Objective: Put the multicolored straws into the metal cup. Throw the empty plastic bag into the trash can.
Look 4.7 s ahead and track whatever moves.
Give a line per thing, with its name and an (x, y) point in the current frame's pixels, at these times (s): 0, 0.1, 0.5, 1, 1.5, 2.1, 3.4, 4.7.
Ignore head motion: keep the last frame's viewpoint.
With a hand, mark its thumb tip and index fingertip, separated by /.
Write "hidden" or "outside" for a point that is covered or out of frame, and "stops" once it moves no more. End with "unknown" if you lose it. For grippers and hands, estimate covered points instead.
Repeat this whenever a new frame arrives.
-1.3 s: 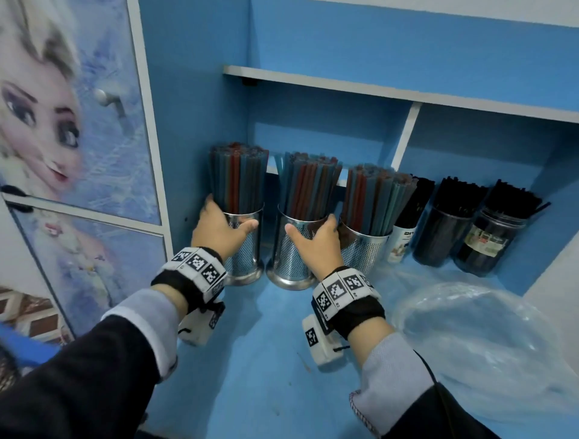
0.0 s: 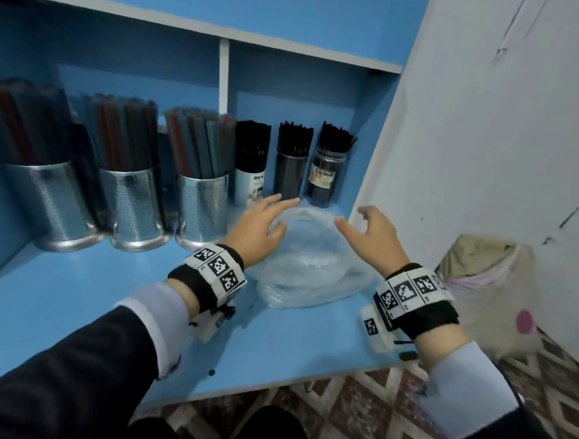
clear plastic bag: (309, 258) (309, 258) (306, 258) (296, 198) (268, 193) (365, 179) outside outside
left hand: (286, 223)/(297, 200) (281, 232)/(302, 215) (313, 317)/(314, 271) (265, 204)/(270, 169) (213, 206)/(211, 156) (357, 238)/(366, 180) outside outside
right hand: (336, 217)/(358, 209) (345, 236)/(368, 239) (348, 246)/(354, 249) (353, 209)/(383, 188) (308, 206)/(310, 195) (340, 219)/(391, 162) outside outside

